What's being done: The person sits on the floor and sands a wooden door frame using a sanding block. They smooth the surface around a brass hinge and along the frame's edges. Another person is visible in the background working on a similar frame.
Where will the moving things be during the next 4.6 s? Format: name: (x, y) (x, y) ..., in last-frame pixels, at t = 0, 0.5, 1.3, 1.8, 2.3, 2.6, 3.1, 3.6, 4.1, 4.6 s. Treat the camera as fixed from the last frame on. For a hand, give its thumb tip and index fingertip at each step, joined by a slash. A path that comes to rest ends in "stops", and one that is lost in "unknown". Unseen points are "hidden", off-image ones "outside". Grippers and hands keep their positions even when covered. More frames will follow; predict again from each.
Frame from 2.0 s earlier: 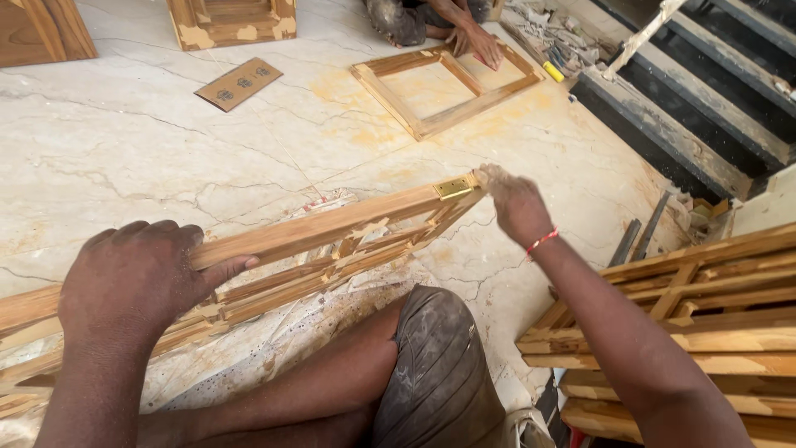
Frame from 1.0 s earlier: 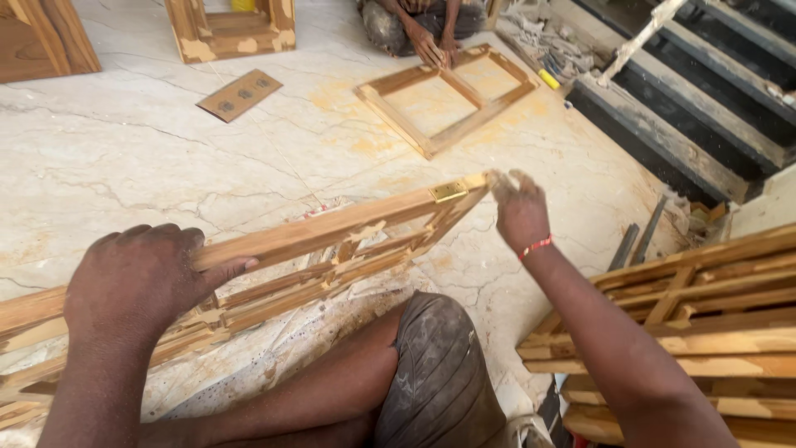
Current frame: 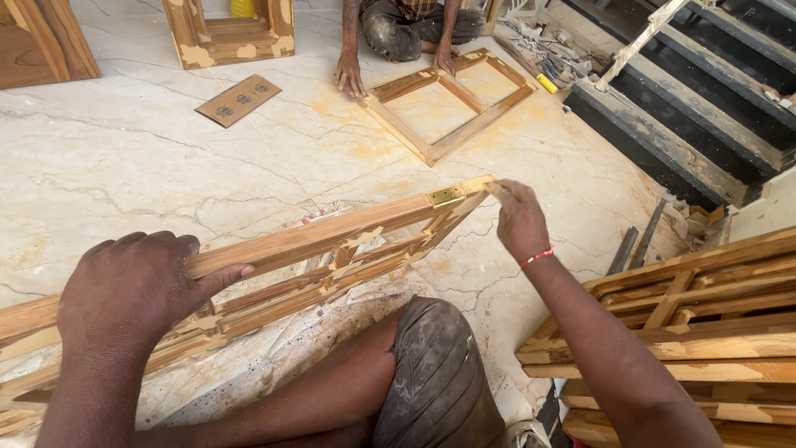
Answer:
small sandpaper pad: (493, 187) (520, 169) (488, 177) (475, 180) (461, 191) (469, 192) (467, 189) (476, 181) (465, 190) (476, 184)
left hand: (246, 278)/(172, 274) (246, 276)/(167, 278) (249, 276)/(171, 276) (251, 275)/(174, 277) (249, 274)/(173, 269) (254, 268)/(184, 258) (255, 267)/(185, 257) (248, 271)/(173, 268) (248, 271)/(176, 264) (250, 268)/(181, 262)
right hand: (505, 207)/(489, 186) (525, 194)/(521, 170) (495, 201)/(482, 179) (493, 208)/(471, 187) (482, 200)/(458, 178) (489, 201)/(464, 186) (483, 198)/(462, 178) stops

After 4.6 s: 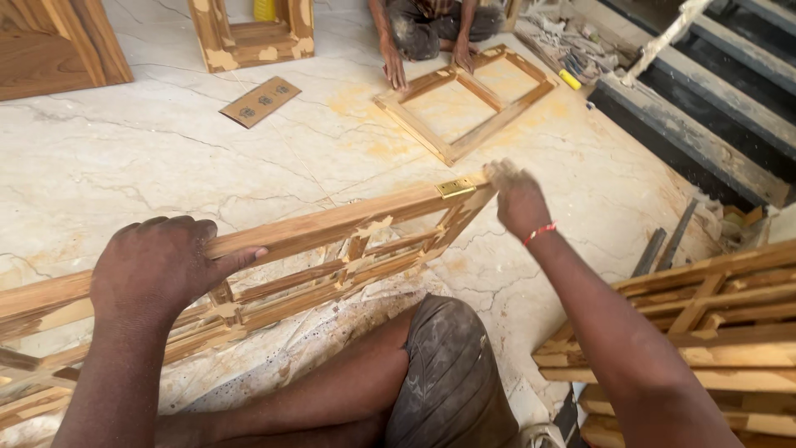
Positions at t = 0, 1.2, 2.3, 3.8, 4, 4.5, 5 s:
long wooden lattice door frame with brass hinge: (226, 310) (228, 305) (225, 295) stops
small sandpaper pad: (494, 172) (433, 217) (440, 216) (405, 224) (386, 225) stops
left hand: (262, 253)/(197, 246) (263, 249)/(198, 237) (261, 243)/(193, 232) (266, 237)/(198, 225) (268, 233)/(194, 235) (273, 232)/(200, 231) (275, 229)/(203, 233)
right hand: (503, 188)/(485, 166) (442, 236)/(432, 212) (448, 238)/(438, 216) (424, 250)/(399, 224) (401, 256)/(390, 236) (390, 252)/(382, 235) (388, 253)/(381, 238)

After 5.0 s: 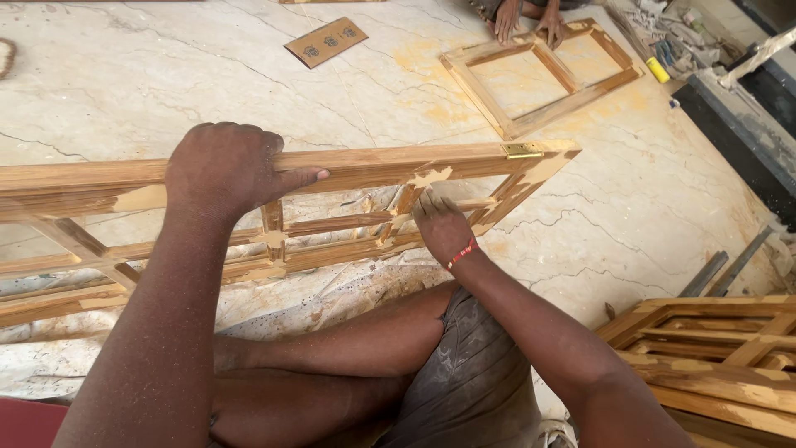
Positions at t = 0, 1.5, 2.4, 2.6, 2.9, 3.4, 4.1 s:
right hand: (426, 225)/(420, 210) (415, 212)/(407, 212) (426, 205)/(424, 191) (427, 204)/(424, 196) (427, 203)/(420, 202) (430, 200)/(427, 181) (439, 214)/(433, 195)

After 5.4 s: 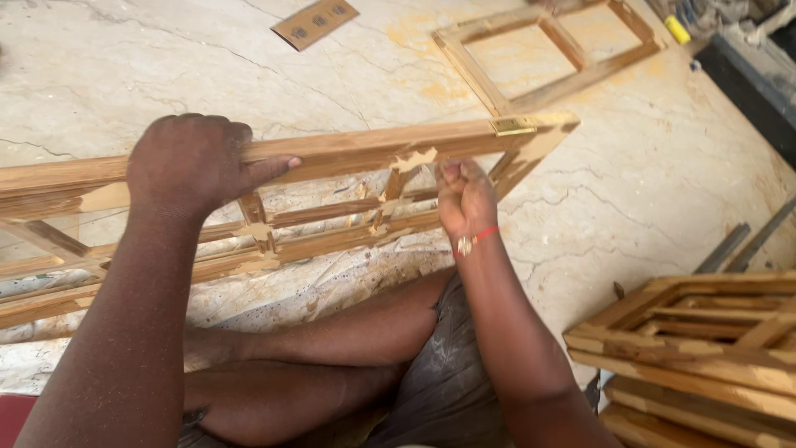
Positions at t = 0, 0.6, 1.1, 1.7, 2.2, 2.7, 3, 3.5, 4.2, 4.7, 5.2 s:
long wooden lattice door frame with brass hinge: (259, 230) (252, 234) (248, 241) (248, 242) (233, 242) (241, 238) (245, 237) (249, 233) (246, 233) (244, 228) (246, 236)
small sandpaper pad: (450, 168) (488, 160) (474, 169) (444, 174) (453, 185) (480, 173) (488, 162) (493, 161) (479, 172) (505, 150) (484, 175)
left hand: (297, 171)/(227, 164) (286, 173)/(211, 171) (288, 172)/(216, 165) (284, 174)/(221, 174) (278, 165)/(216, 167) (286, 166)/(222, 166) (291, 169)/(226, 167) (289, 173)/(223, 175) (285, 171)/(216, 173) (276, 171)/(206, 173) (281, 166)/(213, 169)
right hand: (458, 166)/(459, 175) (496, 157)/(496, 155) (495, 154)/(492, 153) (447, 157)/(446, 162) (466, 192)/(467, 178) (474, 175)/(488, 189) (480, 164)/(498, 180) (489, 164)/(496, 169) (483, 167)/(496, 182) (499, 156)/(506, 164) (474, 176)/(493, 181)

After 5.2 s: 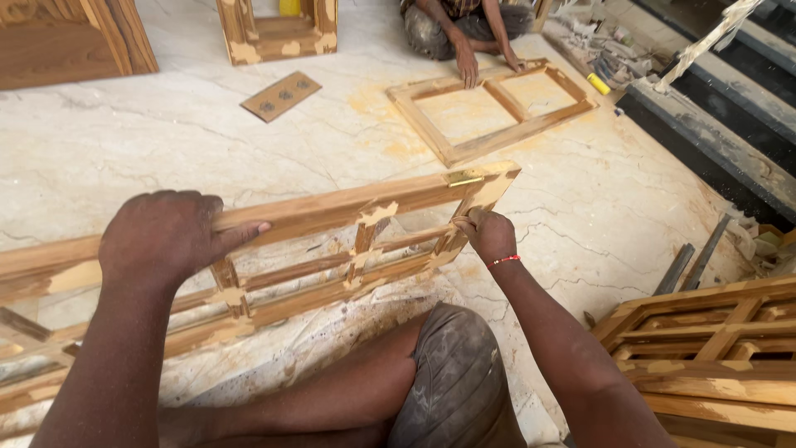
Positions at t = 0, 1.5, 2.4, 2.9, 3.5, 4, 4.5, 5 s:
long wooden lattice door frame with brass hinge: (233, 296) (236, 292) (249, 290) (248, 296) (249, 293) stops
small sandpaper pad: (463, 221) (449, 231) (448, 214) (416, 231) (401, 232) (382, 240) (387, 237) (391, 235)
left hand: (267, 227)/(201, 232) (272, 222)/(211, 218) (273, 221)/(215, 213) (273, 221)/(218, 217) (272, 219)/(215, 224) stops
right hand: (454, 222)/(472, 227) (458, 223)/(452, 229) (451, 208)/(446, 225) (427, 224)/(431, 237) (395, 228)/(395, 231) (382, 241)/(394, 252) (381, 241)/(390, 244) (382, 238)/(389, 242)

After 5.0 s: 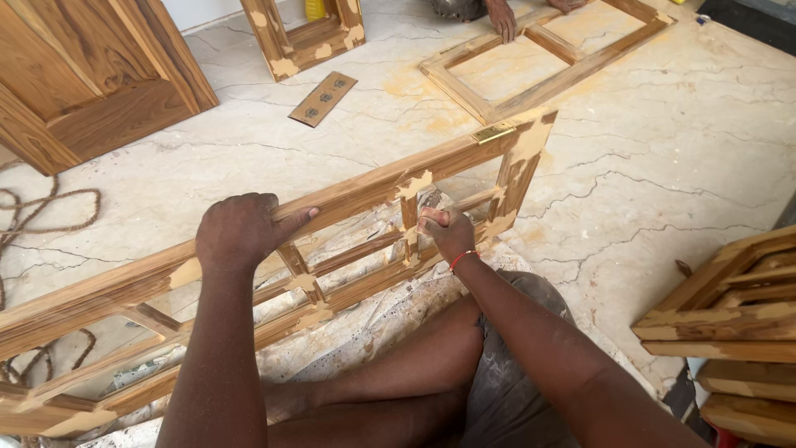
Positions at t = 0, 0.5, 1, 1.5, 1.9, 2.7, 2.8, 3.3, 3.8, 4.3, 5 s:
small sandpaper pad: (430, 219) (431, 222) (443, 212) (454, 206) (431, 217) (411, 230) (410, 209) (417, 199) (419, 205) hidden hidden
right hand: (423, 223)/(430, 226) (430, 222)/(446, 226) (443, 220)/(453, 227) (443, 210)/(451, 215) (436, 223)/(436, 216) (402, 226)/(418, 211) (401, 222)/(415, 208) (402, 229)/(414, 208) (422, 223)/(427, 206) (427, 199)/(424, 195) (470, 163)/(468, 159)

